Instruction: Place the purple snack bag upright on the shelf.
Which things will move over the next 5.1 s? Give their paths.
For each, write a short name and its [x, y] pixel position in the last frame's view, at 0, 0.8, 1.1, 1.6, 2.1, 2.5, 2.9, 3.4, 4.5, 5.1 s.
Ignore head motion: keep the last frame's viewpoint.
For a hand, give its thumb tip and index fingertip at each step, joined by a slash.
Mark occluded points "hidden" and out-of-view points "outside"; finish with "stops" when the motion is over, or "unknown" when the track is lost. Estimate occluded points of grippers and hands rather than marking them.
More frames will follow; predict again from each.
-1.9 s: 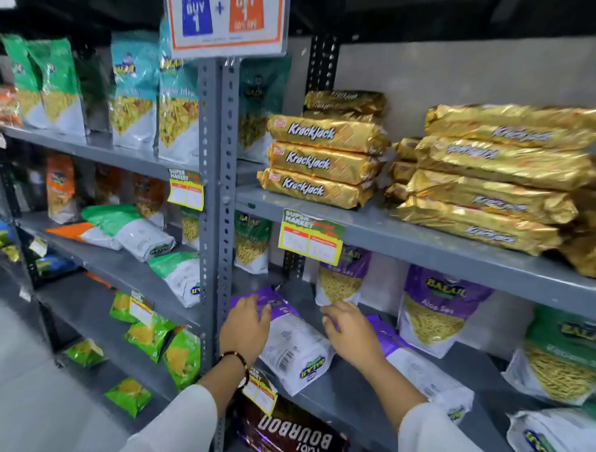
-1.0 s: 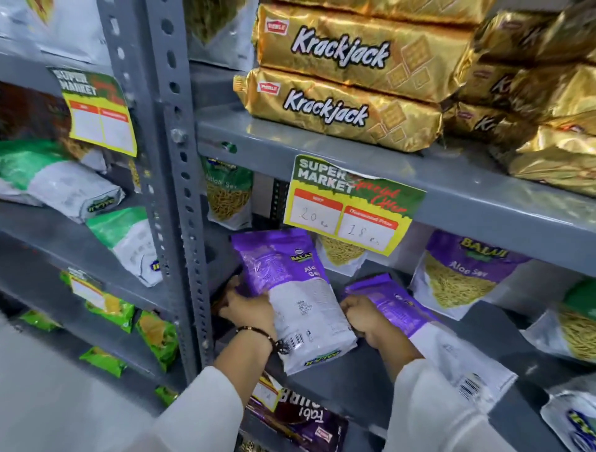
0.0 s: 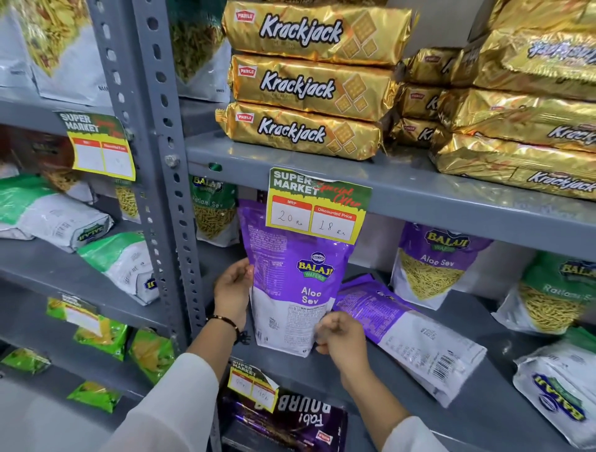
purple Aloo Sev snack bag: [293, 278] [305, 284] [298, 275] [284, 285] stops
purple Aloo Sev snack bag: [410, 336] [410, 336] [410, 336] [410, 336] [395, 336] [404, 333] [441, 315] [453, 316] stops
left hand: [251, 269]/[255, 260] [260, 257]/[264, 252] [256, 252]/[266, 256] [254, 261]/[253, 263] [370, 314]/[368, 326] [377, 317]/[378, 316] [412, 292]/[418, 284] [422, 300]/[425, 292] [400, 275]/[402, 271] [563, 340]/[546, 337]
right hand: [313, 329]/[316, 326] [309, 323]/[316, 299] [317, 311]/[316, 297] [355, 308]/[353, 295] [456, 327]/[461, 339] [457, 346]/[460, 343] [488, 356]/[493, 354] [459, 373]/[464, 350] [483, 338]/[478, 335] outside

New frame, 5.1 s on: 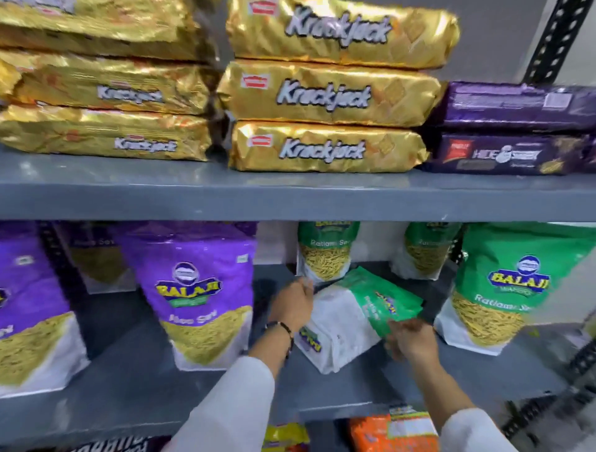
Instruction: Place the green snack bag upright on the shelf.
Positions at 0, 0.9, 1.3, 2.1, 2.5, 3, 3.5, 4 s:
green Ratlami Sev snack bag: [354, 319] [363, 302] [341, 290] [356, 291] [352, 287] stops
green Ratlami Sev snack bag: [508, 287] [508, 287] [508, 287] [508, 287] [508, 287] [508, 287] [508, 287] [475, 286]
left hand: [310, 286]/[307, 286] [320, 326]/[319, 318] [310, 329]/[307, 320] [397, 380]/[384, 340] [323, 337]/[307, 303] [317, 350]/[298, 315] [441, 335]/[442, 303] [479, 334]/[466, 292]
right hand: [384, 320]/[390, 333] [407, 279]/[404, 275] [392, 279]/[394, 274] [370, 327]/[364, 286] [384, 292]/[371, 274] [407, 294]/[413, 284] [523, 311]/[531, 294] [533, 332]/[524, 308]

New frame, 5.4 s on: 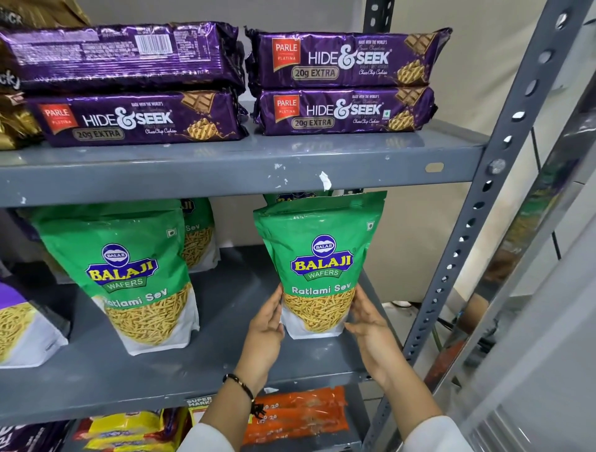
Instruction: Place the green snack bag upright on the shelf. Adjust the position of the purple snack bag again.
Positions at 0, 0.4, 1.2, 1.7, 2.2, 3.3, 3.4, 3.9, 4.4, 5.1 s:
purple Aloo Sev snack bag: [23, 326] [23, 326] [23, 326] [23, 326] [23, 326] [23, 326] [23, 326] [23, 326] [6, 290] outside
green Ratlami Sev snack bag: [128, 277] [128, 277] [128, 277] [132, 281] [142, 285] [161, 279] [170, 282] stops
green Ratlami Sev snack bag: [319, 266] [321, 265] [354, 271] stops
left hand: [282, 328]/[283, 287] [284, 331]/[281, 285] [93, 334]/[87, 304] [110, 344]/[120, 304] [108, 356]/[121, 306] [110, 349]/[108, 306] [97, 349]/[100, 310] outside outside outside
right hand: [345, 331]/[348, 284] [341, 326]/[353, 284] [202, 300]/[204, 285] [172, 332]/[174, 303] [170, 332]/[177, 306] [188, 338]/[202, 313] [175, 346]/[184, 329] [42, 327]/[51, 311] [21, 321]/[33, 314] [12, 328]/[31, 319]

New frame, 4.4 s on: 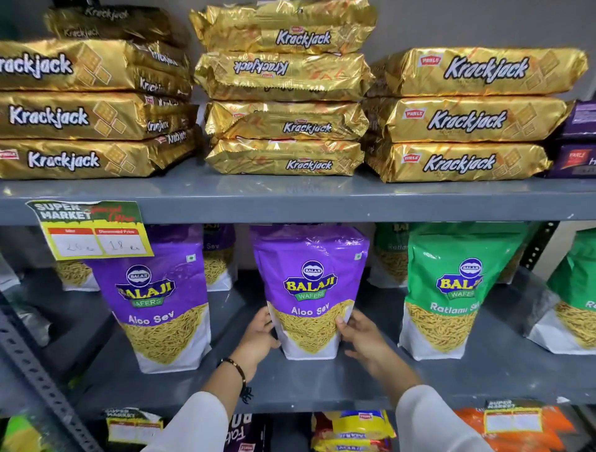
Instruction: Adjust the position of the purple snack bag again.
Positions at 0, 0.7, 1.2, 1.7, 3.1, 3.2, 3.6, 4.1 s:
left hand: [282, 345]/[283, 310] [279, 352]/[278, 310] [242, 357]/[252, 334] [112, 336]/[109, 325] [122, 317]/[134, 307] [115, 321]/[123, 312] [191, 336]/[195, 326] [278, 357]/[275, 313]
right hand: [335, 317]/[333, 313] [335, 322]/[334, 317] [327, 350]/[326, 345] [238, 340]/[234, 327] [194, 322]/[194, 310] [205, 321]/[209, 309] [275, 343]/[270, 339] [338, 340]/[343, 315]

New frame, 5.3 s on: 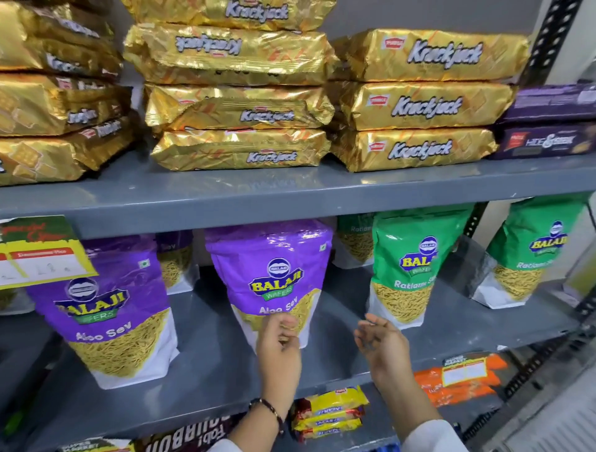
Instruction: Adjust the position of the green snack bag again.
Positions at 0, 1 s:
green Ratlami Sev snack bag: [413, 266] [391, 267]
left hand: [295, 341]/[301, 321] [396, 331]/[371, 297]
right hand: [371, 329]/[372, 318] [443, 322]/[427, 287]

